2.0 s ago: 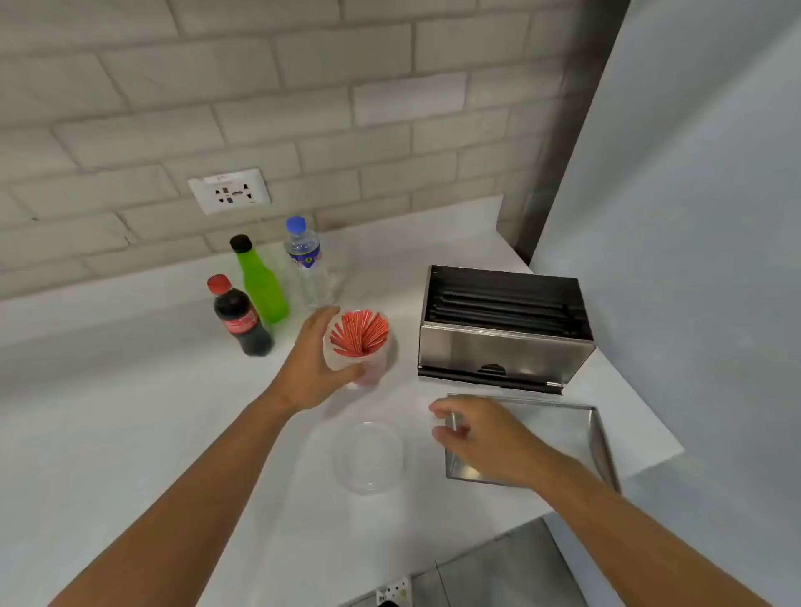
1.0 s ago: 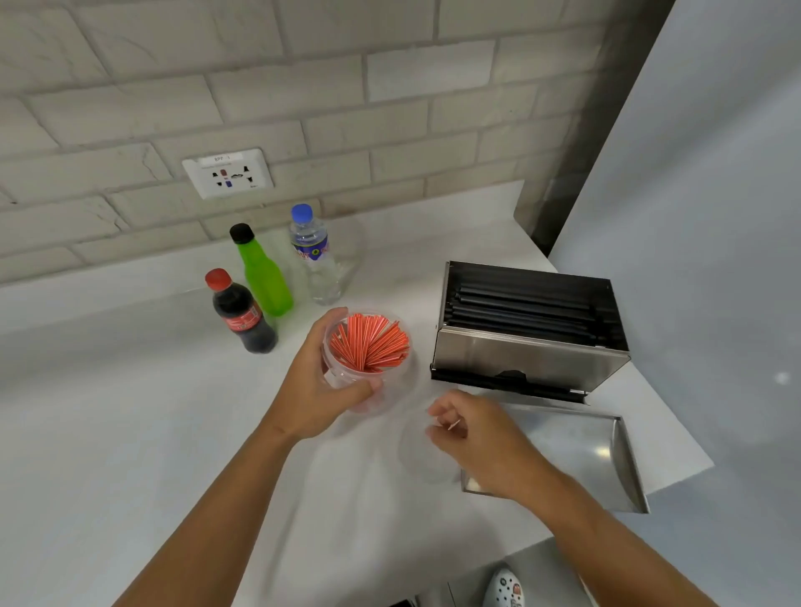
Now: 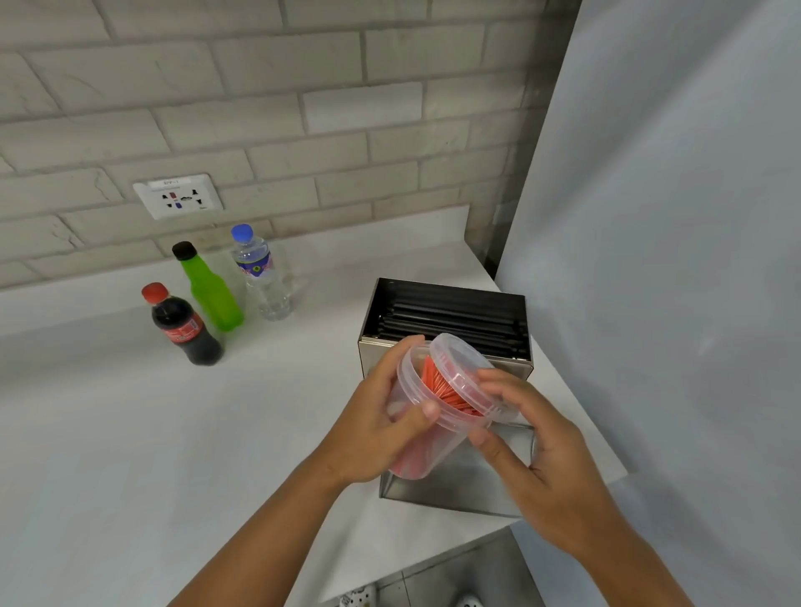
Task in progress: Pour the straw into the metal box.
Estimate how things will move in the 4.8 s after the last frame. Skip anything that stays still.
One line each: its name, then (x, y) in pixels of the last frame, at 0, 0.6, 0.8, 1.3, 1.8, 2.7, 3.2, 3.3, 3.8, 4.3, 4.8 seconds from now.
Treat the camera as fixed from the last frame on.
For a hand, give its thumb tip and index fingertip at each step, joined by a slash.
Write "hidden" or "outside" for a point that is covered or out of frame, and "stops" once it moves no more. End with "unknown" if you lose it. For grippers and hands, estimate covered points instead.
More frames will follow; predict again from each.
clear plastic cup of red straws: (429, 417) (447, 424) (446, 418) (448, 412) (445, 415) (453, 405) (452, 380) (455, 383) (449, 361) (446, 353) (448, 350)
clear round plastic lid: (472, 375) (470, 378) (466, 372) (467, 364) (463, 365) (475, 355) (498, 352) (508, 364) (501, 349) (480, 331) (489, 325)
left hand: (443, 389)/(430, 335) (443, 376)/(440, 323) (444, 361)/(445, 322) (436, 348)/(440, 321) (436, 344)/(446, 333) (429, 337)/(445, 320) (424, 336)/(439, 346) (431, 334)/(445, 343) (443, 358)/(423, 318) (421, 305)/(447, 319) (430, 306)/(448, 326)
right hand: (477, 425)/(474, 380) (477, 415)/(474, 366) (480, 406)/(474, 360) (480, 393)/(475, 352) (484, 390)/(471, 355) (485, 379)/(477, 342) (491, 377)/(489, 311) (480, 379)/(478, 296) (483, 322)/(478, 274) (449, 353)/(460, 269) (462, 332)/(474, 272)

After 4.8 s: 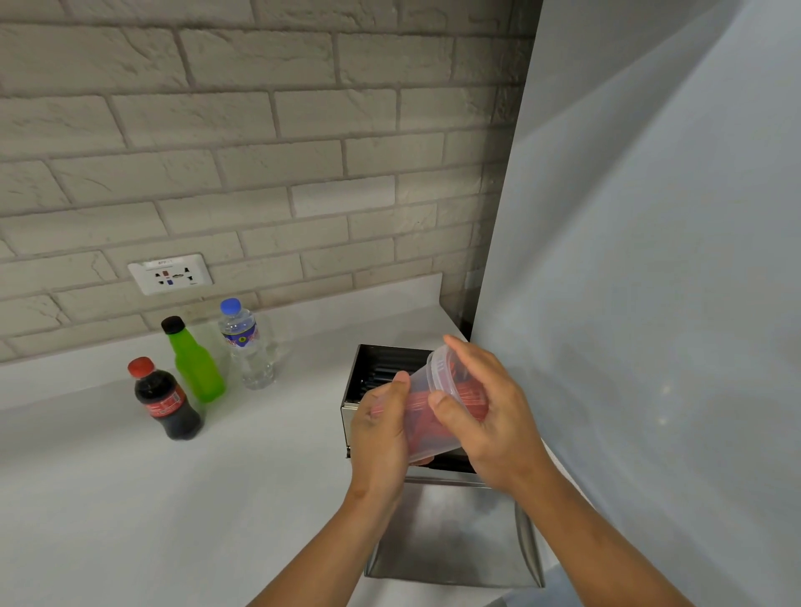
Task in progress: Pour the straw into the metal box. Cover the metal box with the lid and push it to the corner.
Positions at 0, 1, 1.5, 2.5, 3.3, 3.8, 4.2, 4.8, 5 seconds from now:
clear plastic cup of red straws: (423, 413) (413, 407) (408, 401) (321, 443) (261, 473) (260, 465) stops
clear round plastic lid: (457, 388) (442, 381) (432, 376) (323, 422) (261, 456) (246, 455) stops
rectangular metal lid: (453, 534) (453, 534) (453, 534) (453, 534) (453, 534) (453, 534) (453, 529) (448, 522) (445, 511)
left hand: (406, 372)/(424, 389) (386, 365)/(407, 381) (376, 363)/(404, 373) (281, 415)/(295, 406) (221, 454)/(233, 444) (296, 446)/(302, 441) (395, 507)/(385, 482) (369, 485)/(380, 479) (365, 483)/(381, 450)
right hand: (435, 395)/(444, 339) (420, 389)/(426, 332) (449, 359)/(435, 327) (349, 398)/(337, 415) (286, 463)/(281, 452) (389, 464)/(386, 448) (516, 500)/(524, 485) (530, 524)/(522, 534) (527, 535)/(514, 541)

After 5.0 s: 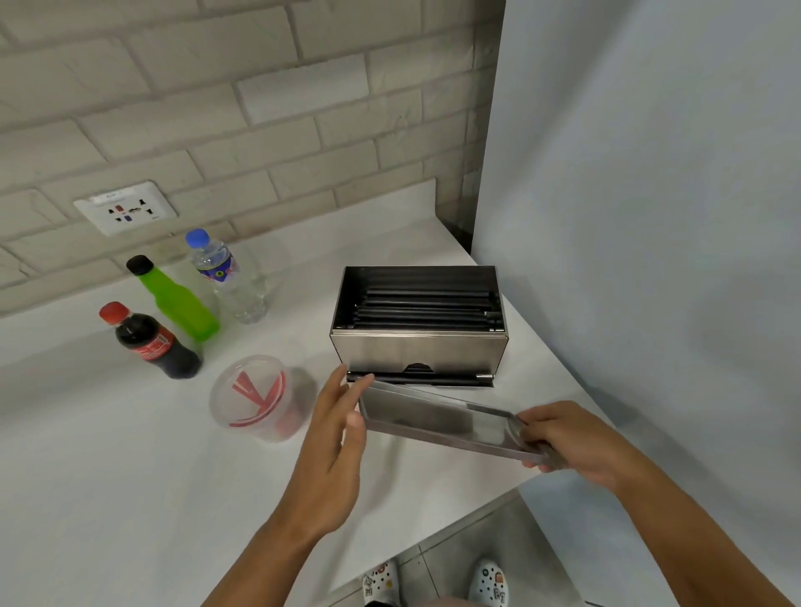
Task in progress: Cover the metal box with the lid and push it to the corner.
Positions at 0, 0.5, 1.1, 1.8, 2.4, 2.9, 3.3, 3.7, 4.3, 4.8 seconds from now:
rectangular metal lid: (448, 423) (441, 372) (418, 305) (407, 284) (402, 281) (417, 291) (420, 291) (422, 292) stops
left hand: (353, 410)/(371, 374) (361, 375)/(345, 348) (356, 287)/(339, 305) (359, 268)/(348, 285) (370, 313)/(344, 259) (372, 343)/(344, 272) (372, 343)/(349, 268) (374, 342)/(353, 265) (427, 345)/(449, 300) (433, 341)/(451, 302)
right hand: (530, 440)/(516, 446) (543, 357)/(513, 374) (502, 283)/(504, 279) (466, 270)/(475, 295) (452, 303)/(478, 258) (466, 342)/(496, 266) (471, 344)/(494, 275) (475, 345)/(498, 280) (474, 344)/(475, 287) (474, 344)/(477, 293)

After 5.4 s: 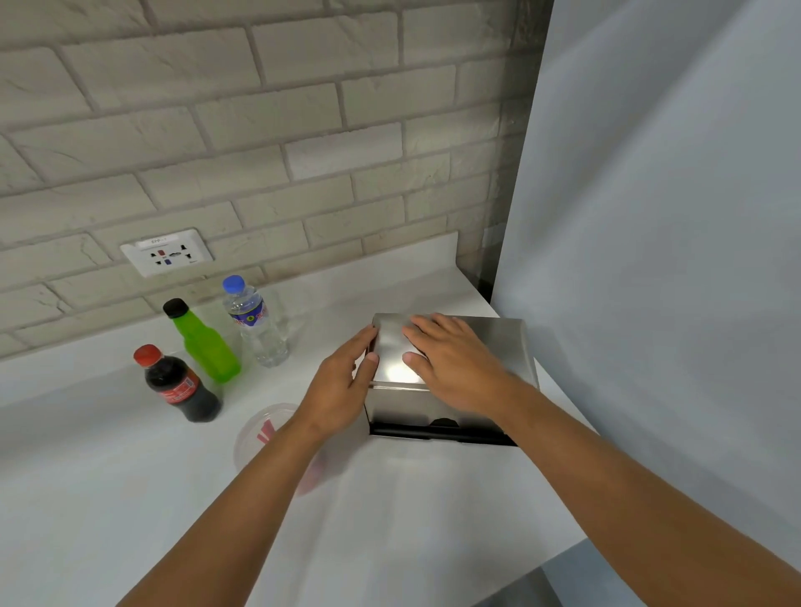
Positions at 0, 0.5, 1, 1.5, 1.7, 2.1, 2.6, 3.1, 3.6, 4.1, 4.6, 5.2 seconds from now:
rectangular metal lid: (451, 352) (448, 351) (451, 353) (448, 352) (452, 354) (469, 369) (472, 373) (466, 352) (436, 291) (418, 256) stops
metal straw dispenser box: (448, 388) (448, 388) (448, 388) (447, 389) (451, 391) (470, 404) (472, 407) (469, 387) (441, 323) (425, 287) (422, 281) (421, 279)
left hand: (372, 354)/(374, 327) (381, 352)/(384, 327) (429, 353)/(424, 323) (412, 363)/(377, 321) (416, 366)/(377, 323) (440, 397)/(386, 345) (444, 419)/(414, 365) (444, 400)/(409, 348) (419, 324)/(388, 287) (405, 285)/(377, 255) (402, 280)/(373, 251) (427, 365)/(421, 339)
right hand: (409, 352)/(408, 330) (434, 352)/(437, 324) (473, 351)/(481, 324) (485, 385)/(517, 335) (491, 386)/(523, 332) (518, 406)/(541, 342) (538, 399)/(535, 352) (529, 374)/(523, 330) (491, 304)/(485, 271) (466, 269)/(460, 242) (461, 263)/(457, 235) (498, 335)/(486, 317)

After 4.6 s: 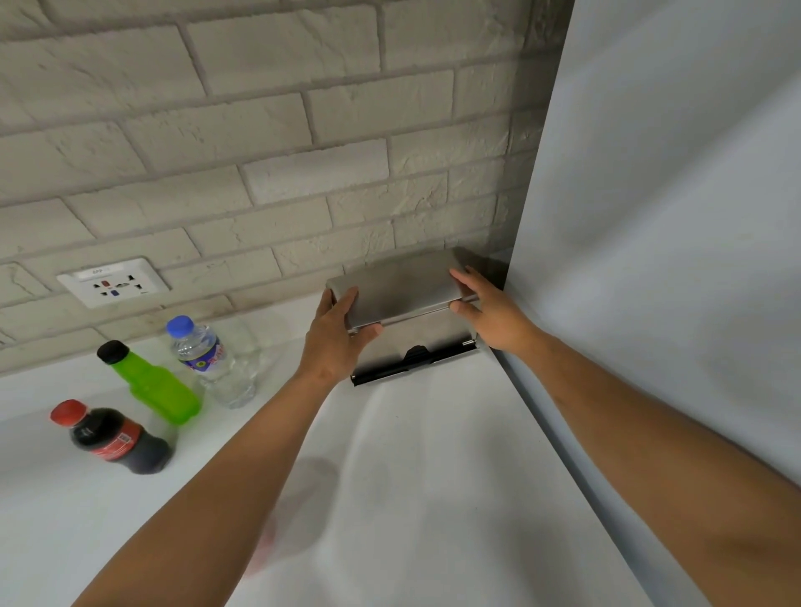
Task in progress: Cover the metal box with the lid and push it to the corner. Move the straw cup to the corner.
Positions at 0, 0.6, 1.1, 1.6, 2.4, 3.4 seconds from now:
clear plastic cup of red straws: (254, 544) (254, 544) (254, 544) (214, 541) (281, 460) (300, 348)
clear round plastic lid: (198, 524) (198, 524) (198, 524) (212, 529) (283, 449) (302, 331)
left hand: (380, 325)/(350, 286) (392, 449)/(390, 411) (299, 545)/(303, 509) (179, 593)/(178, 505) (247, 489)/(231, 438) (266, 357)/(257, 328)
right hand: (453, 305)/(451, 270) (482, 418)/(471, 390) (443, 561)/(428, 533) (272, 599)/(276, 547) (270, 494)/(300, 438) (291, 356)/(309, 326)

